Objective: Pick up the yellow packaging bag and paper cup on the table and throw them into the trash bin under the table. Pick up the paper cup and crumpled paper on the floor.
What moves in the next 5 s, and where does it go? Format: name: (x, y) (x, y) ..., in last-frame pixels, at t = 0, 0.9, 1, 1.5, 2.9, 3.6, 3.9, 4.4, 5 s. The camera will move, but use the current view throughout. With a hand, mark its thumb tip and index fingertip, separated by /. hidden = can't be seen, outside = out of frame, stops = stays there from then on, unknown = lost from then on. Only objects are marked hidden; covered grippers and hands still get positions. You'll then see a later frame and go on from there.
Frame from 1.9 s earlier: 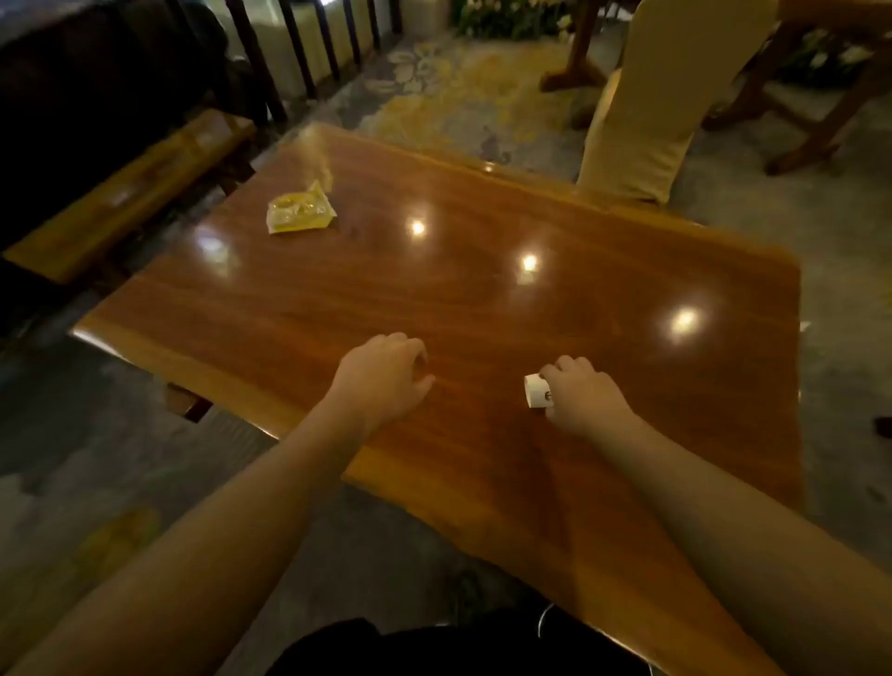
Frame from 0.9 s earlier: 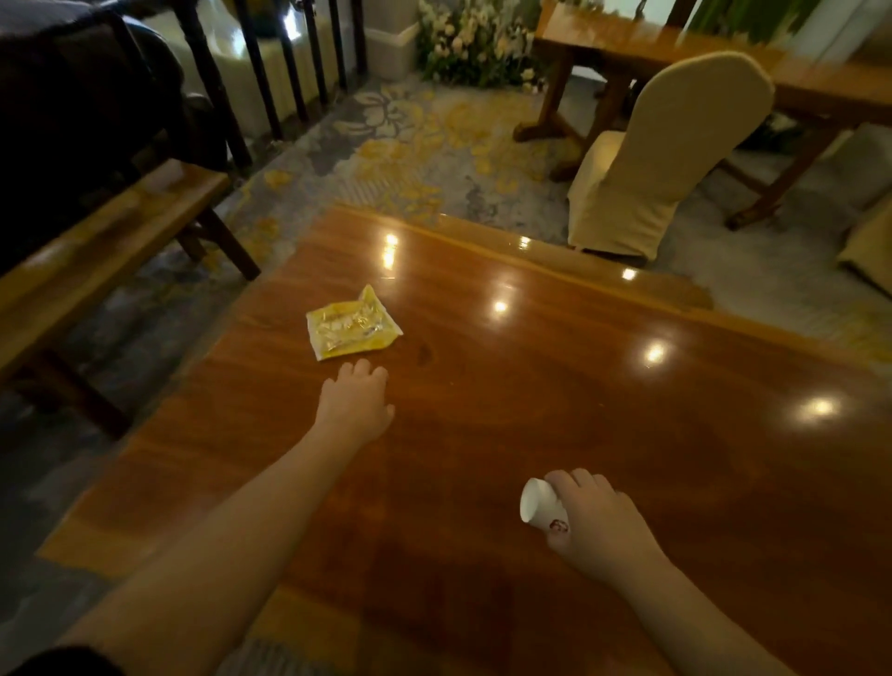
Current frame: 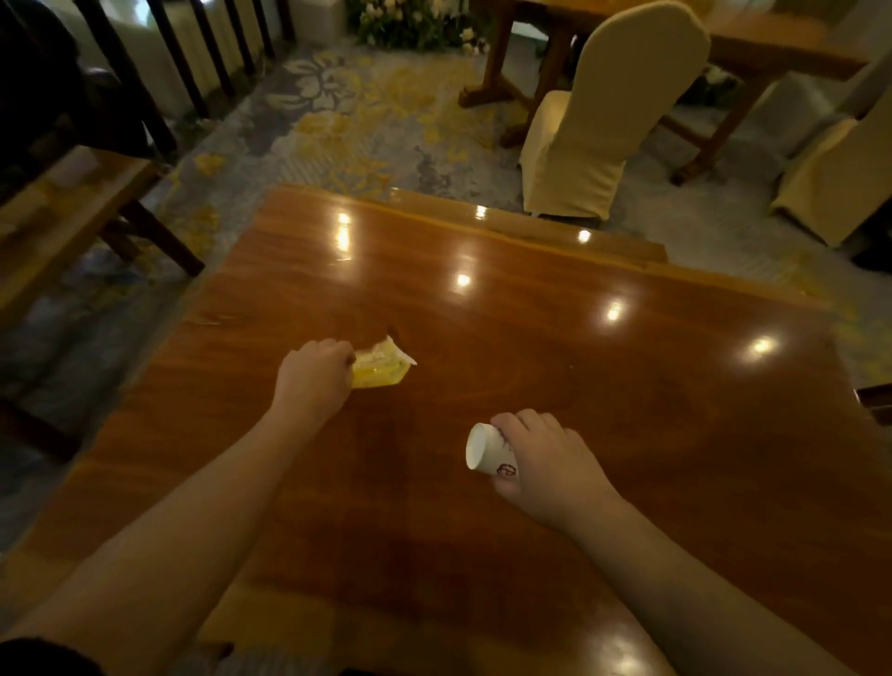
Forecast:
yellow packaging bag: (379, 365) outside outside outside outside outside outside outside hidden
white paper cup with red print: (492, 452) (645, 611) (672, 663) outside outside outside outside outside hidden
left hand: (343, 363)/(347, 363) outside outside outside outside outside outside outside outside
right hand: (487, 473)/(489, 414) outside outside outside outside outside outside outside outside

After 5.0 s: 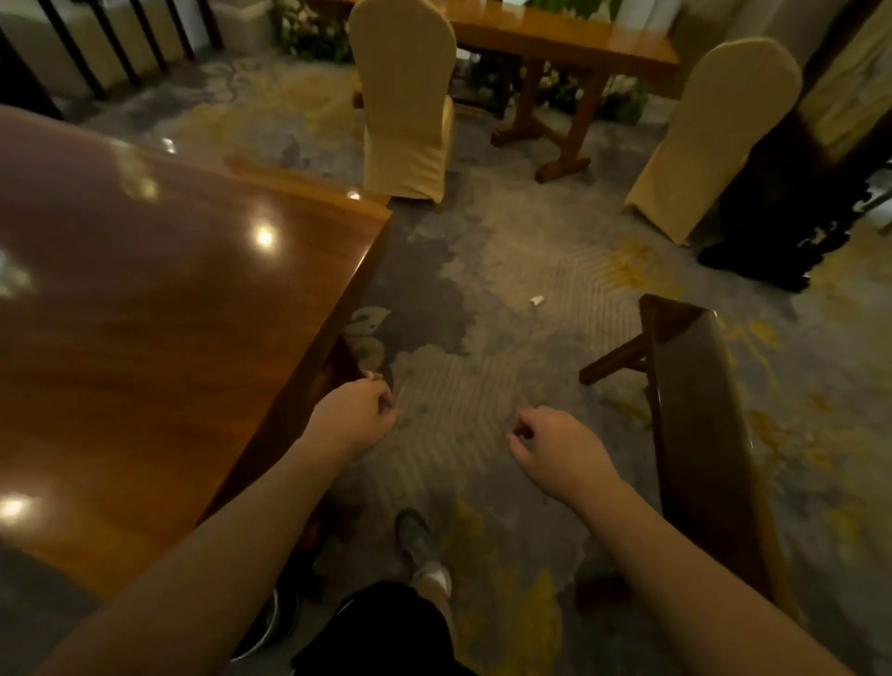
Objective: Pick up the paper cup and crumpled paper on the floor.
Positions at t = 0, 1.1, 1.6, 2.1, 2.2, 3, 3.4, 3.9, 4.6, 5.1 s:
white paper cup with red print: (372, 375) (372, 375) (384, 413) (466, 323) (482, 299) (519, 212) (503, 247) (501, 282) (503, 276) (490, 198)
crumpled white paper: (537, 301) (537, 301) (537, 301) (537, 301) (537, 301) (537, 301) (537, 301) (538, 300) (533, 303) (509, 211)
left hand: (397, 411)/(395, 407) (389, 415)/(368, 416) (390, 419)/(367, 423) (468, 336)/(451, 339) (485, 309)/(465, 314) (524, 226)/(509, 230) (507, 258)/(493, 261) (506, 293)/(492, 297) (507, 288)/(495, 289) (496, 210)/(479, 211)
right hand: (506, 434)/(513, 437) (447, 409)/(447, 404) (452, 428)/(449, 419) (496, 359)/(495, 360) (517, 336)/(516, 338) (560, 240)/(561, 244) (540, 271)/(542, 274) (535, 306)/(536, 305) (533, 302)/(532, 303) (510, 213)/(509, 213)

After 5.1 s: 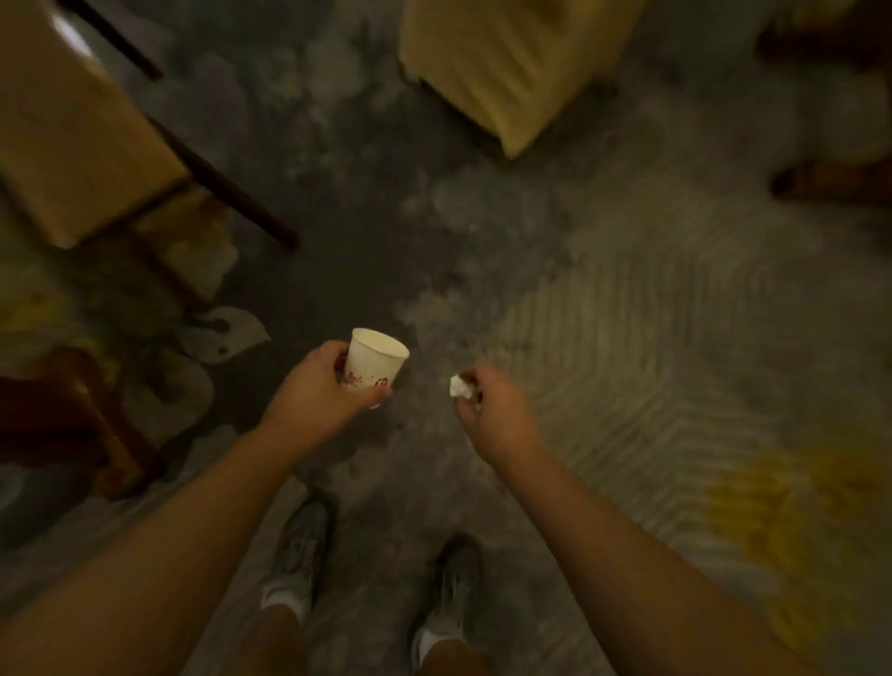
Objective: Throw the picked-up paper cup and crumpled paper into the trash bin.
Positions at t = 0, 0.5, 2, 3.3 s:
white paper cup with red print: (374, 362) hidden hidden outside
crumpled white paper: (461, 387) hidden hidden outside

